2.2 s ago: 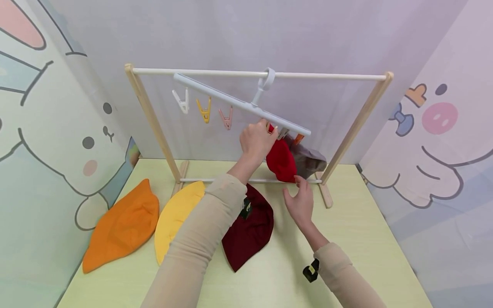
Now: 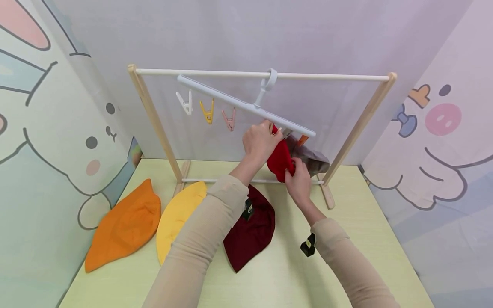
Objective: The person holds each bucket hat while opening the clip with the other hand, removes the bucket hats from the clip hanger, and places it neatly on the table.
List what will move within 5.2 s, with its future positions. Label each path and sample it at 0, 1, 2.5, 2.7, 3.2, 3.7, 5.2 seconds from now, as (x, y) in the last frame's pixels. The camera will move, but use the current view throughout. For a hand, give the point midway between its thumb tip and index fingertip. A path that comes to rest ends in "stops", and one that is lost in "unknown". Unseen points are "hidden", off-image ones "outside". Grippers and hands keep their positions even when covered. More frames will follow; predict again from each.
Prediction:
red bucket hat: (280, 160) (278, 173) (286, 180) (286, 181) (286, 183) (284, 183) (281, 195)
left hand: (275, 133) (275, 132) (274, 131) (274, 131) (271, 132) (272, 138) (288, 144)
right hand: (291, 164) (295, 164) (302, 174) (301, 175) (302, 176) (299, 177) (289, 182)

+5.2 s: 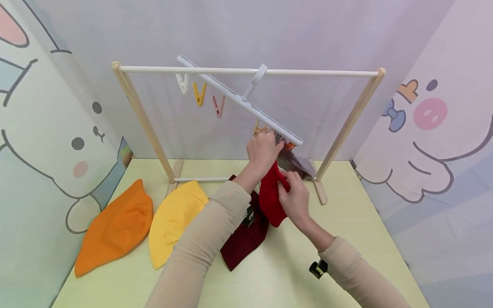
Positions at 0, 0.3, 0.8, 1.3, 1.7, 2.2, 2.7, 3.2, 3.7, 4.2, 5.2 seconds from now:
red bucket hat: (272, 192) (270, 193) (269, 193) (270, 197) (272, 200) (278, 201) (281, 204) (284, 205) (287, 209) (288, 210) (288, 213)
right hand: (281, 179) (279, 180) (280, 181) (281, 182) (284, 184) (290, 185) (294, 187) (300, 186) (303, 188) (308, 191) (308, 194)

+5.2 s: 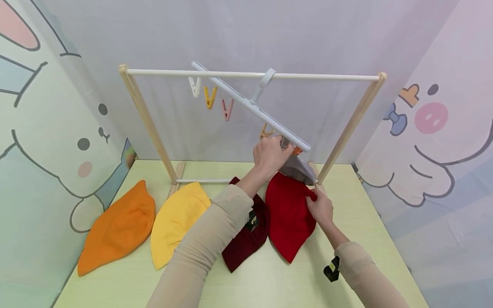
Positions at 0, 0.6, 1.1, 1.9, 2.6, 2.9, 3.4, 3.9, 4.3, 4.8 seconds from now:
right hand: (310, 196) (312, 203) (313, 206) (313, 208) (314, 203) (315, 199) (314, 191) (313, 186) (311, 181) (310, 179)

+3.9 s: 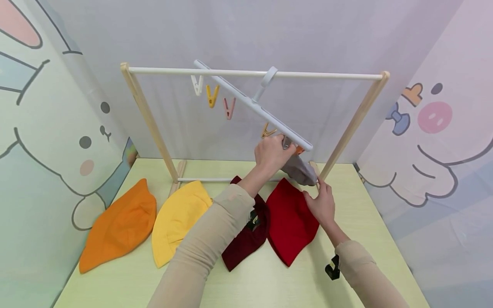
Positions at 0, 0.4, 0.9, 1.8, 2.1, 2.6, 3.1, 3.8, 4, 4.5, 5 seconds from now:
gray bucket hat: (300, 169) (300, 169) (300, 169) (297, 170) (297, 170) (298, 174) (302, 176) (303, 182) (303, 184) (301, 189) (302, 193)
left hand: (289, 147) (289, 147) (289, 148) (288, 149) (289, 148) (290, 148) (289, 148) (283, 148) (282, 148) (278, 146) (286, 155)
right hand: (314, 186) (312, 180) (311, 179) (311, 180) (313, 179) (323, 175) (331, 171) (331, 177) (331, 178) (328, 184) (327, 189)

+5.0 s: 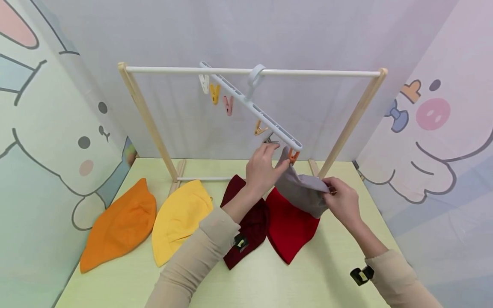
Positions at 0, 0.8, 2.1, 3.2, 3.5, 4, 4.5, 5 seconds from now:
gray bucket hat: (302, 191) (300, 196) (298, 199) (300, 207) (307, 207) (317, 207) (323, 205) (332, 203)
left hand: (285, 153) (293, 160) (289, 159) (288, 158) (288, 159) (293, 160) stops
right hand: (326, 187) (319, 193) (316, 196) (324, 198) (329, 196) (339, 194) (350, 192) (361, 191)

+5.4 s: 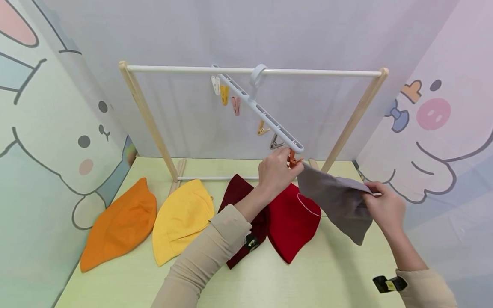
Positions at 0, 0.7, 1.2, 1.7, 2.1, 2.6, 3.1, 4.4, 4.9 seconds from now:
gray bucket hat: (340, 201) (356, 198) (357, 206) (357, 212) (354, 214) (355, 215) (354, 219) stops
left hand: (298, 162) (297, 161) (298, 162) (297, 162) (297, 162) (297, 161) (298, 161) (305, 158) (309, 156)
right hand: (370, 190) (391, 191) (392, 199) (387, 208) (386, 210) (388, 212) (388, 216) stops

